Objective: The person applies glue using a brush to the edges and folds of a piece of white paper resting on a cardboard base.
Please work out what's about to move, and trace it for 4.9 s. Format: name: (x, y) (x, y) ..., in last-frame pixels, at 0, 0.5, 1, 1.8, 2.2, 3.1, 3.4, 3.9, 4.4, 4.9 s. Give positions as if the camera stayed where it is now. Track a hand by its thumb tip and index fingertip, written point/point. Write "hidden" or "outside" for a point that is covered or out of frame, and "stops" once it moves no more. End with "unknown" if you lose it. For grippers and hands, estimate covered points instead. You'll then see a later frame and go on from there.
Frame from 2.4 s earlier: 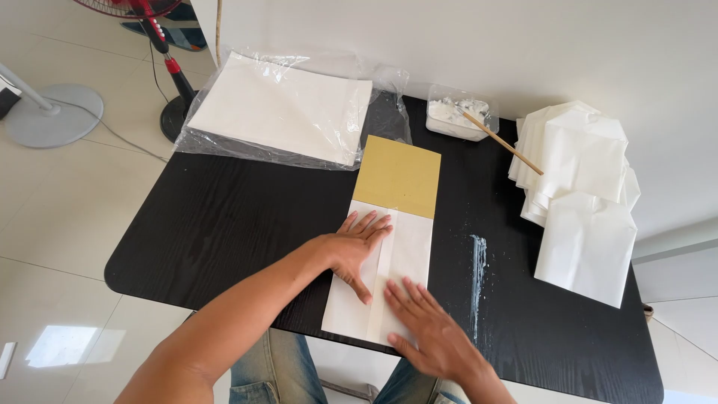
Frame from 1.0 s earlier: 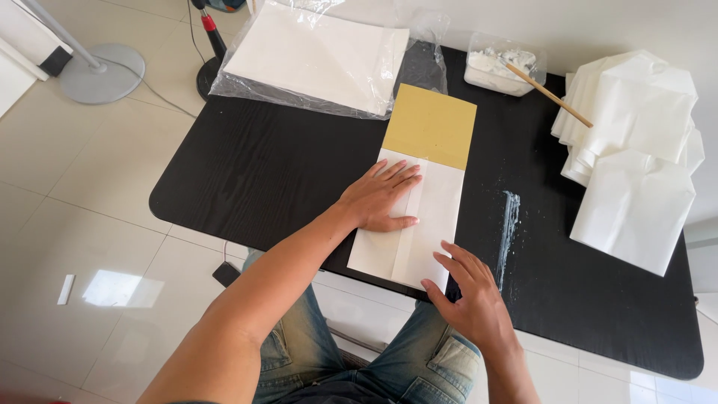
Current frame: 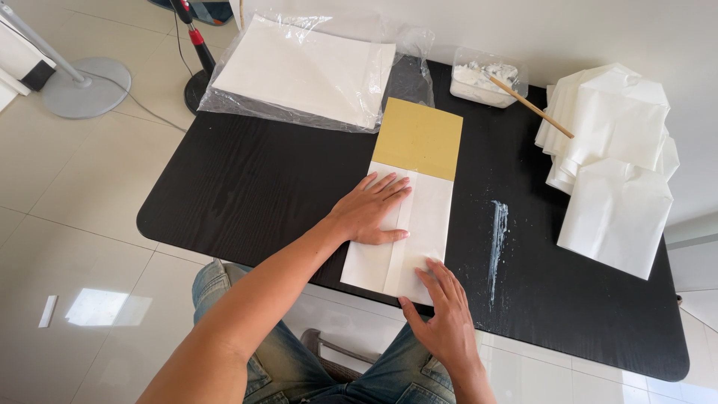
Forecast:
left hand: (407, 233)/(411, 188) (407, 233)/(412, 188) (406, 235)/(411, 189) (405, 235)/(409, 190) (405, 237)/(410, 192) (406, 237)/(410, 192) (407, 237)/(411, 193) (405, 236)/(409, 198) (401, 294)/(397, 253) (401, 322)/(392, 276)
right hand: (404, 300)/(417, 271) (404, 296)/(417, 271) (402, 296)/(416, 273) (401, 294)/(416, 273) (402, 294)/(417, 273) (404, 295)/(418, 274) (404, 294)/(419, 274) (434, 289)/(448, 258) (520, 174)/(523, 178) (400, 225)/(426, 194)

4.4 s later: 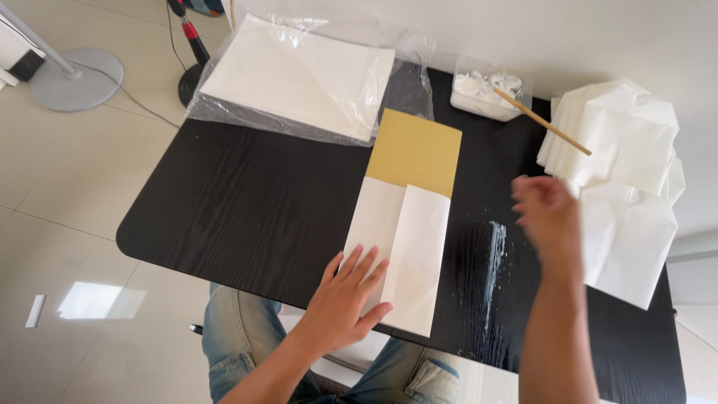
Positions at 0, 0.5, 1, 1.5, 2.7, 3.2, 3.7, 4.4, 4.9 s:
white paper sheet being folded into a bag: (395, 254) (388, 245) (390, 243) (394, 246) (408, 238) (401, 245) (403, 252) (404, 284) (407, 285)
wooden-handled glue brush: (542, 121) (542, 121) (542, 121) (542, 121) (542, 121) (542, 121) (542, 121) (525, 130) (532, 126)
left hand: (390, 304)/(389, 260) (390, 333)/(382, 284) (393, 351)/(384, 295) (373, 311)/(369, 271) (376, 288)/(376, 251) (371, 296)/(372, 258) (384, 277)/(398, 260) (440, 301)/(447, 273) (440, 310)/(453, 263)
right hand: (519, 182)/(522, 186) (392, 231)/(420, 199) (379, 245)/(413, 218) (429, 277)/(451, 255) unknown

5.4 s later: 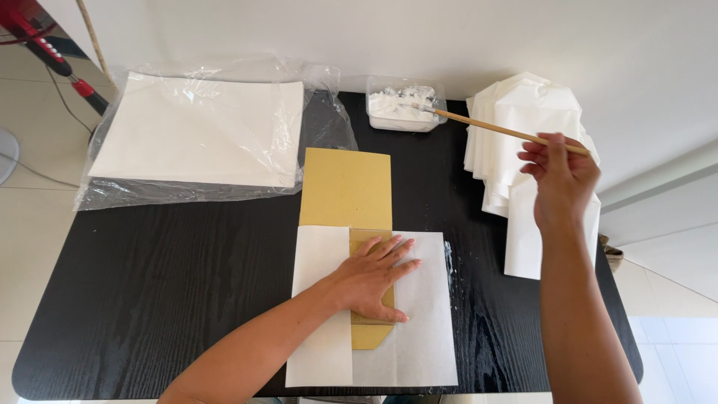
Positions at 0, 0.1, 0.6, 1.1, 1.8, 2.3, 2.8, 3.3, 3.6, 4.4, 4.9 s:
wooden-handled glue brush: (505, 131) (527, 149) (582, 281) (518, 319) (516, 330) (509, 330) (534, 388) (519, 382) outside outside outside
left hand: (407, 321)/(420, 262) (407, 322)/(421, 262) (400, 321)/(421, 266) (415, 314)/(423, 265) (415, 310)/(431, 260) (417, 310)/(434, 259) (422, 303)/(436, 252) (421, 302)/(435, 249) stops
right hand: (556, 132)/(538, 137) (585, 157)/(565, 160) (665, 321)/(639, 312) (552, 361)/(546, 341) (552, 376)/(544, 355) (543, 370)/(534, 354) outside outside outside outside outside

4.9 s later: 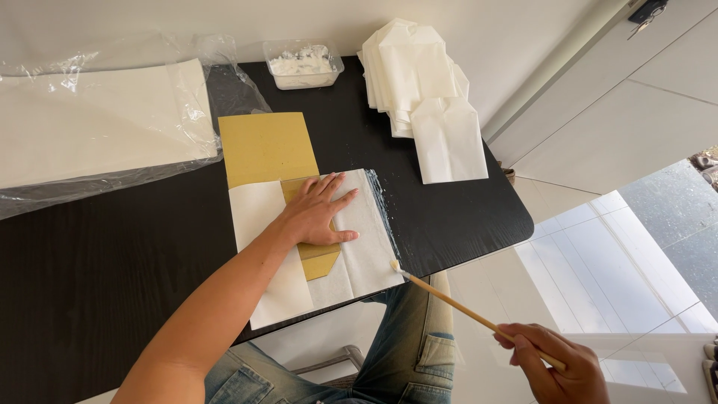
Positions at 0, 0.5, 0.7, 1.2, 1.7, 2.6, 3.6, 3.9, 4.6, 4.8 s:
wooden-handled glue brush: (480, 319) (506, 314) (481, 308) (515, 345) (443, 225) (452, 262) (515, 343) (544, 278) (356, 68) (359, 76)
left hand: (357, 235)/(358, 190) (359, 236)/(360, 191) (359, 237)/(360, 192) (360, 238)/(351, 182) (359, 242)/(346, 185) (360, 243)/(347, 185) (367, 224)/(349, 179) (362, 216)/(347, 174) (358, 208)/(338, 164) (358, 205)/(338, 162)
right hand: (519, 338)/(501, 333) (554, 338)/(531, 328) (518, 325)/(500, 322) (560, 341)/(537, 353) (465, 244)/(456, 229) (475, 279)/(462, 266) (558, 352)/(541, 358) (599, 293)/(575, 302) (380, 43)/(366, 57) (375, 48)/(368, 68)

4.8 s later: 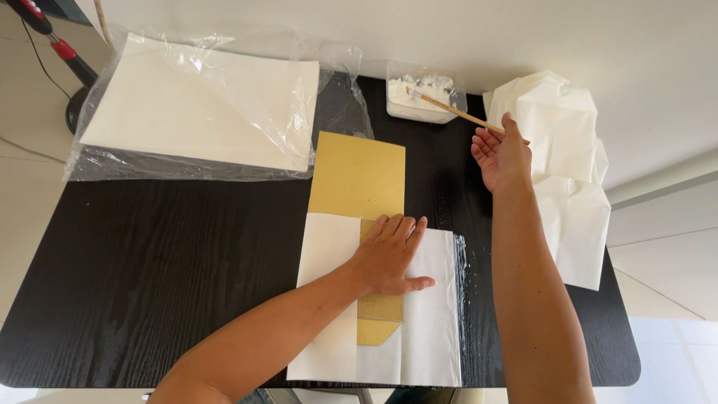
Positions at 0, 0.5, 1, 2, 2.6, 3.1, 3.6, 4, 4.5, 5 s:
white paper sheet being folded into a bag: (378, 300) (374, 310) (379, 315) (382, 341) (382, 337) (379, 329) (390, 325) stops
wooden-handled glue brush: (469, 118) (480, 139) stops
left hand: (432, 283)/(424, 224) (435, 264)/(421, 222) (423, 250)/(417, 230) (308, 326)/(308, 290) (330, 344)/(340, 286) (361, 319)/(366, 263) (390, 277)/(362, 246) (366, 241)/(356, 246) (317, 288)/(324, 262) (337, 361)/(344, 275)
right hand: (511, 115)/(493, 131) (414, 238)/(416, 233) (418, 241)/(426, 236) (530, 301)/(447, 307) (528, 335)/(459, 309) (512, 331)/(455, 298) (502, 317)/(454, 301) (501, 315)/(455, 301) (479, 314)/(455, 313) (474, 316)/(446, 305)

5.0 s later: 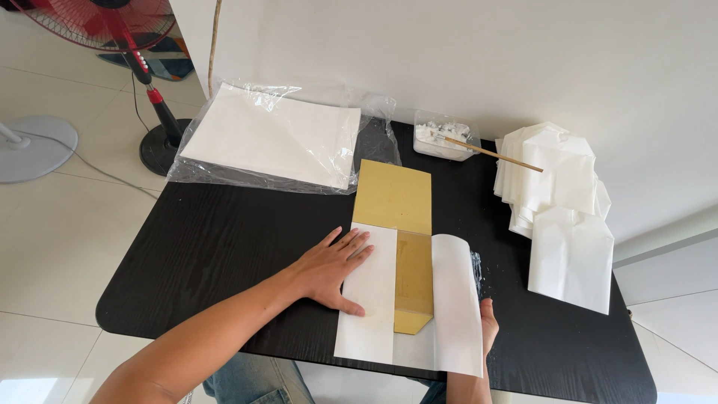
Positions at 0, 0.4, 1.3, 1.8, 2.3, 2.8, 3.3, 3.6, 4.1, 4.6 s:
white paper sheet being folded into a bag: (408, 297) (406, 296) (388, 289) (387, 291) (390, 282) (390, 273) (390, 279) (383, 277) (381, 270) (380, 270)
left hand: (363, 313)/(372, 246) (366, 321)/(373, 244) (367, 319)/(372, 236) (366, 321)/(372, 238) (374, 316)/(369, 246) (336, 299)/(361, 271) (360, 304)/(374, 276) (367, 285)/(375, 268) (356, 269)/(368, 266) (367, 280)/(383, 281)
right hand: (486, 300)/(460, 289) (485, 296)/(459, 286) (393, 281)/(387, 258) (392, 343)/(383, 309) (401, 349)/(412, 305) (417, 328)/(415, 288) (415, 313)/(412, 286) (393, 297)/(403, 273) (392, 293)/(395, 268) (390, 300)/(396, 270)

